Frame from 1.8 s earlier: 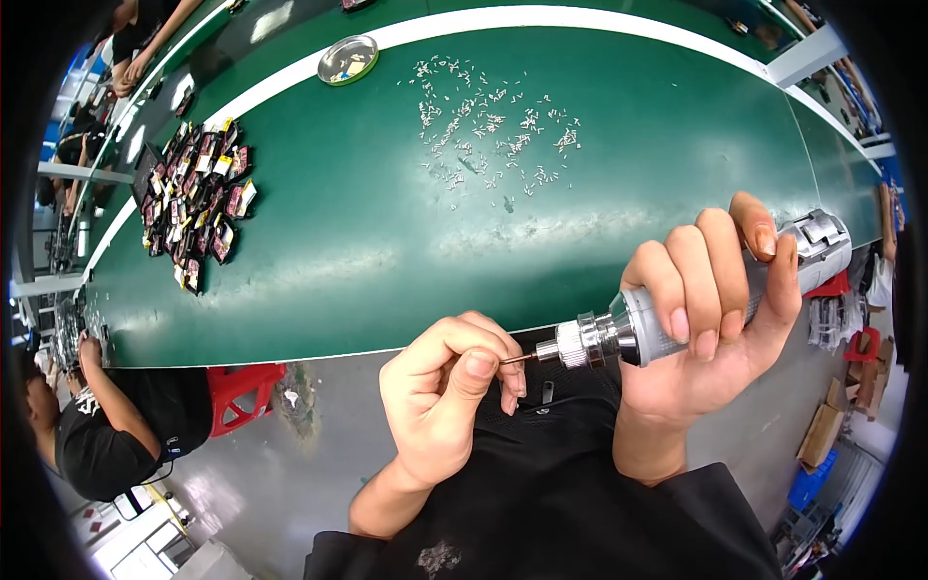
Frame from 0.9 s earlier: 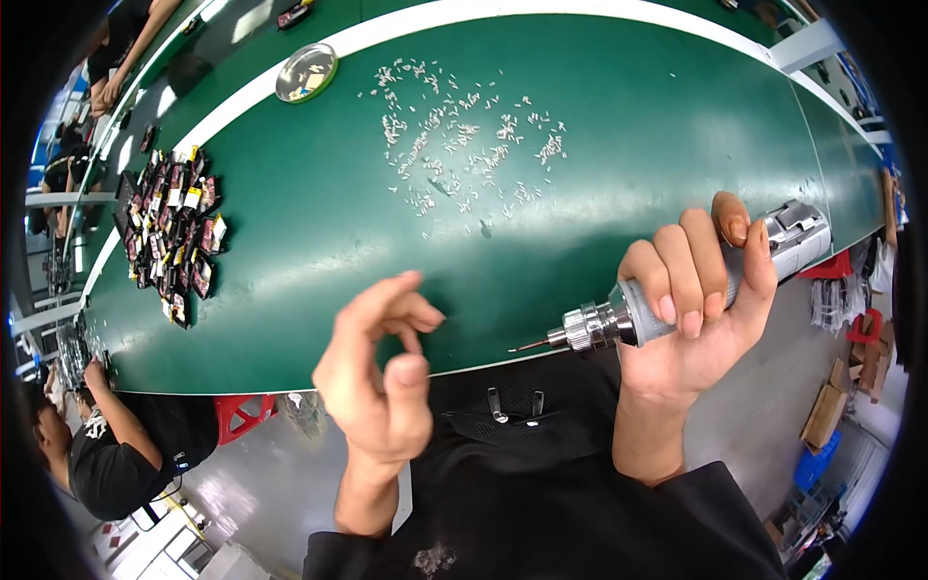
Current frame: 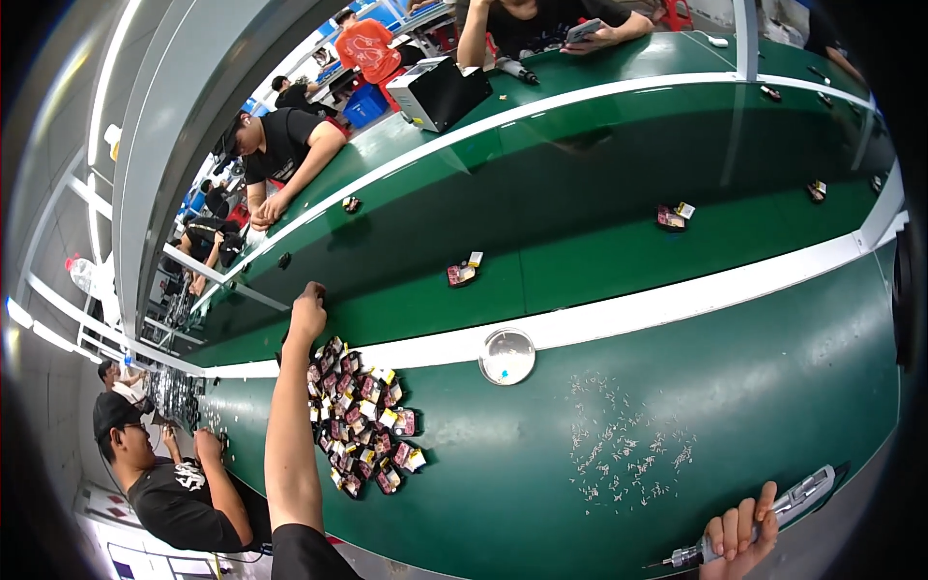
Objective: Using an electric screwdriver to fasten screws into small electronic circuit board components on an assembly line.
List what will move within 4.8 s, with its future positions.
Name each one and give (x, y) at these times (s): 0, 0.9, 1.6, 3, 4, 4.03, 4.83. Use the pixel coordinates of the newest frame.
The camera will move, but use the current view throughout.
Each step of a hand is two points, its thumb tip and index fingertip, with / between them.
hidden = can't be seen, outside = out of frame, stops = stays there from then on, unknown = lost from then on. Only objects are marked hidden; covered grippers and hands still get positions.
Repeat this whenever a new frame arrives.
silver electric screwdriver: (754, 523) (764, 512) (757, 508) outside outside stops
black circuit board module with battery: (674, 216) (698, 299) (816, 343) stops
black circuit board module with battery: (464, 271) (464, 271) (615, 220) (559, 524) (601, 548) (601, 549) (608, 547)
tiny silver screw: (645, 565) (672, 579) outside outside hidden hidden hidden
left hand: (323, 305)/(325, 290) (655, 325)/(707, 300) (630, 230)/(606, 197) (530, 549)/(542, 530) (568, 575)/(577, 553) stops
right hand: (773, 512)/(763, 514) (744, 514)/(741, 516) (736, 513)/(735, 515) outside outside stops

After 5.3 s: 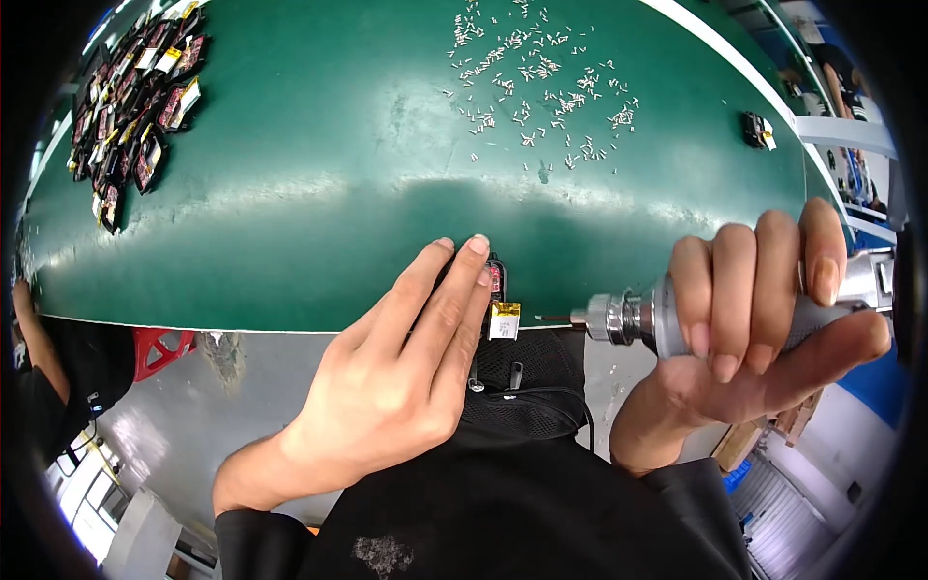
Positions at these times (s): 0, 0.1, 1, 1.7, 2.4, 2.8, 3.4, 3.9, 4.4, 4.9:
silver electric screwdriver: (754, 307) (706, 264) (691, 219) (739, 283) (720, 291) (718, 290) (746, 322) (748, 358) (744, 343) (733, 324)
black circuit board module with battery: (497, 293) (486, 292) (492, 294) (97, 145) hidden hidden hidden hidden hidden hidden
tiny silver screw: hidden hidden hidden hidden hidden hidden hidden (530, 378) (548, 357) (563, 357)
left hand: (434, 332)/(457, 277) (433, 337)/(455, 278) (443, 334)/(463, 285) (109, 153)/(95, 123) (407, 2)/outside outside (498, 337)/(490, 352) (520, 361)/(526, 389) (544, 345)/(537, 365) (585, 375)/(557, 341)
right hand: (878, 341)/(818, 279) (870, 289)/(784, 229) (670, 257)/(651, 214) (759, 279)/(733, 267) (730, 279)/(714, 277) (725, 278)/(711, 277) (779, 297)/(775, 297) (816, 333)/(811, 332) (809, 316)/(801, 307) (798, 294)/(793, 289)

